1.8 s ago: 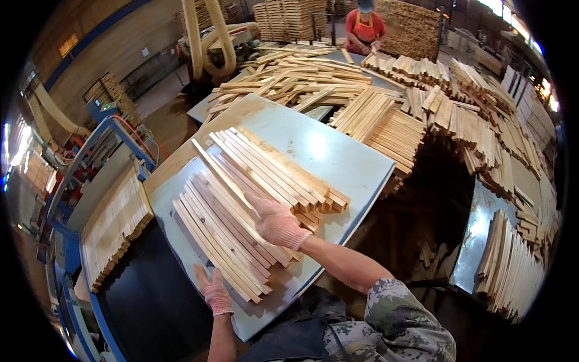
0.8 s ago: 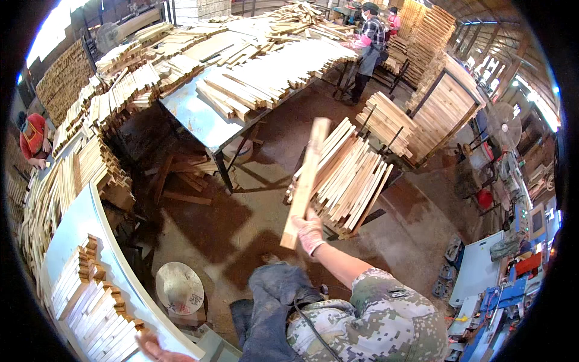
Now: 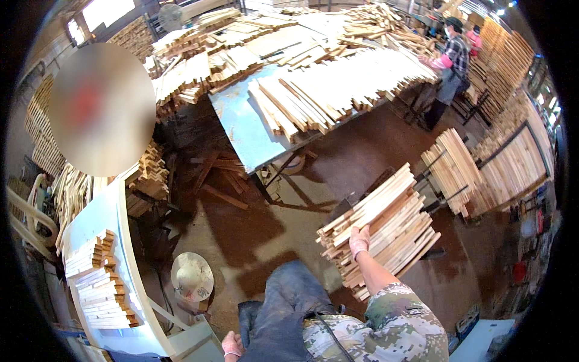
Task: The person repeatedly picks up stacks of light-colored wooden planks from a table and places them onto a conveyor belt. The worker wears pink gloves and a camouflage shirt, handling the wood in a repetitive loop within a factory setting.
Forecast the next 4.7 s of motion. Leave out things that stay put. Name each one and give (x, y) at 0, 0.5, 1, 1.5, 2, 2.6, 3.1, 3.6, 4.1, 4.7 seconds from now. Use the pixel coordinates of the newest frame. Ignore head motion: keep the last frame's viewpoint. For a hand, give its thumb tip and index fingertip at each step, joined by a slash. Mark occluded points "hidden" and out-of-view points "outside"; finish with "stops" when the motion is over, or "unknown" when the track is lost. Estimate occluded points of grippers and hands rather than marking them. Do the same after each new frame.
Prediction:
bundle of wooden slats with one dark slat: (282, 107) (282, 107) (282, 107) (282, 107) (285, 112) (281, 110) (281, 115) (288, 121) (296, 140) (368, 214)
left hand: (236, 333)/(238, 336) (251, 313)/(253, 316) (227, 247)/(231, 251) (244, 170)/(243, 173) (282, 131)/(265, 131) (286, 127)/(271, 119) (280, 118)/(269, 120) (281, 116)/(269, 115) (278, 135)/(276, 118) (352, 212)/(357, 187)
right hand: (355, 226)/(366, 223) (361, 217)/(358, 218) (376, 185)/(384, 183) (333, 142)/(344, 140) (332, 127)/(342, 122) (323, 125)/(326, 126) (303, 104)/(308, 107) (292, 109)/(304, 117) (299, 136)/(313, 145) (369, 224)/(371, 233)

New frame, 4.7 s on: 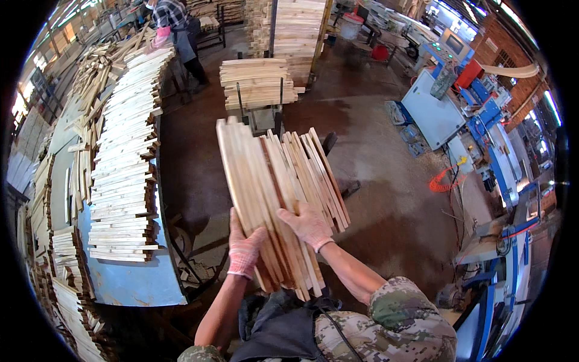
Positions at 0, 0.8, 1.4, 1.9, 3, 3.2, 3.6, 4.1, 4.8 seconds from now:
bundle of wooden slats with one dark slat: (267, 204) (269, 189) (267, 192) (267, 192) (267, 192) (267, 192) hidden hidden hidden
left hand: (263, 228)/(235, 208) (286, 218)/(280, 230) (243, 278)/(244, 283) (256, 290)/(258, 293) (248, 318)/(252, 319) (246, 326)/(251, 326) (253, 346)/(258, 342) (313, 331)/(314, 322) outside
right hand: (281, 212)/(289, 210) (296, 192)/(307, 183) (328, 172)/(336, 172) (327, 179)/(333, 192) (288, 159)/(290, 148) (235, 189)/(234, 178) (189, 301)/(184, 295) outside unknown

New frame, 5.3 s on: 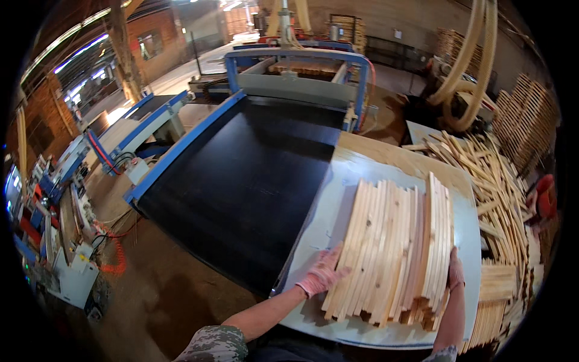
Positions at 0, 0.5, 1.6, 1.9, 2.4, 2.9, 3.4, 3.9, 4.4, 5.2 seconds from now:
two-layer stack of pale wooden slats: (394, 252) (353, 236) (188, 172) (190, 168) (188, 168) (189, 173) (198, 176) (216, 191) stops
left hand: (350, 269)/(339, 244) (316, 255)/(305, 225) (192, 177)/(193, 173) (199, 180)/(198, 172) (201, 179)/(204, 166) (226, 208)/(229, 193) (198, 242)/(205, 247) (227, 302)/(237, 312) outside outside
right hand: (456, 247)/(440, 254) (424, 245)/(415, 260) (219, 180)/(237, 183) (218, 179)/(236, 175) (207, 175)/(225, 183) (235, 201)/(252, 203) (235, 203)/(253, 204) (230, 297)/(224, 304) outside outside

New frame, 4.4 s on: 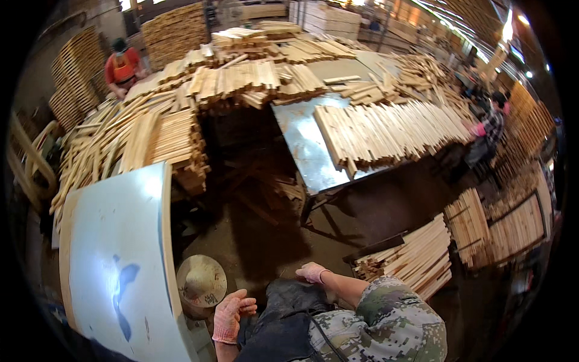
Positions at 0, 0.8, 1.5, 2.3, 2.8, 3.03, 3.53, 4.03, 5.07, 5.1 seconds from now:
wide flat batch of pale wooden slats: (355, 136) (355, 136) (355, 136) (341, 136) (340, 148) (335, 153) (293, 132) (165, 211) (118, 337) (120, 342)
left hand: (234, 298)/(243, 293) (254, 184)/(256, 188) (300, 165)/(293, 165) (310, 137)/(300, 135) (316, 149)/(310, 153) (315, 153)/(310, 156) (272, 145)/(260, 149) (156, 256)/(150, 255) outside outside
right hand: (297, 274)/(304, 278) (331, 225)/(334, 231) (392, 163)/(403, 165) (370, 145)/(374, 145) (368, 163)/(367, 163) (371, 171)/(368, 173) (340, 134)/(332, 138) (210, 168)/(202, 168) (109, 301)/(109, 298) (109, 306)/(109, 303)

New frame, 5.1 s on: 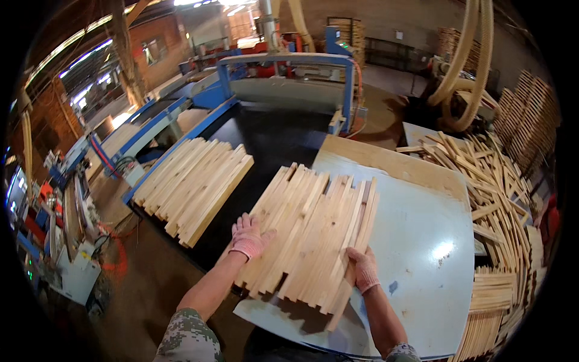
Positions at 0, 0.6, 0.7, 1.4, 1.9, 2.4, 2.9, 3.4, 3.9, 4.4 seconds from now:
wide flat batch of pale wooden slats: (306, 237) (272, 220) (274, 221) (271, 222) (243, 214) (237, 210) (237, 210) (237, 210) (237, 210) hidden
small bundle of pale wooden slats: hidden hidden hidden (320, 233) (323, 237) (323, 237) (326, 245) stops
left hand: (272, 232)/(252, 213) (257, 228)/(249, 206) (264, 232)/(259, 209) (262, 236)/(259, 213) (212, 213)/(208, 194) (142, 178)/(131, 168) (138, 176)/(132, 166) (178, 276)/(189, 285) (220, 325)/(227, 328) outside
right hand: (350, 250)/(353, 242) (310, 229)/(332, 228) (311, 229)/(337, 222) (308, 225)/(324, 211) (269, 244)/(292, 232) (278, 259)/(293, 240) (288, 277)/(306, 259) (254, 290)/(271, 277) (254, 360)/(267, 359) outside

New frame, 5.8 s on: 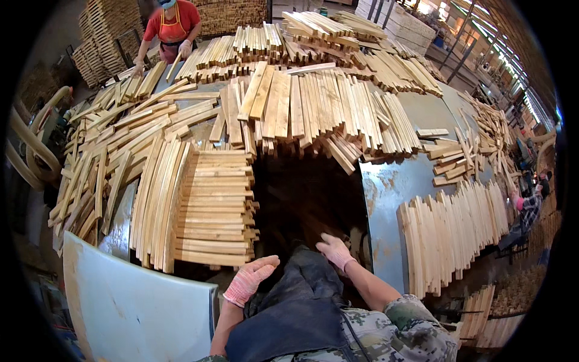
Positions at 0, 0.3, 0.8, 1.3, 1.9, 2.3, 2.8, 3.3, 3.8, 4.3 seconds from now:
bunch of wide wooden planks: (265, 98) (265, 98) (271, 92) (274, 91) (271, 100) (274, 100) (279, 96) (275, 99) (275, 102) (271, 102)
left hand: (272, 267)/(276, 259) (254, 164)/(245, 160) (257, 119)/(236, 107) (271, 119)/(250, 115) (272, 127)/(248, 125) (266, 129)/(251, 127) (270, 130)/(259, 124) (274, 131)/(259, 128) (255, 129)/(248, 133) (260, 128)/(248, 126)
right hand: (319, 245)/(322, 240) (274, 150)/(287, 131) (272, 135)/(280, 127) (273, 136)/(281, 129) (298, 142)/(314, 126) (290, 148)/(315, 140) (278, 146)/(293, 127) (281, 118)/(298, 107) (291, 115)/(305, 105) (285, 112)/(299, 113)

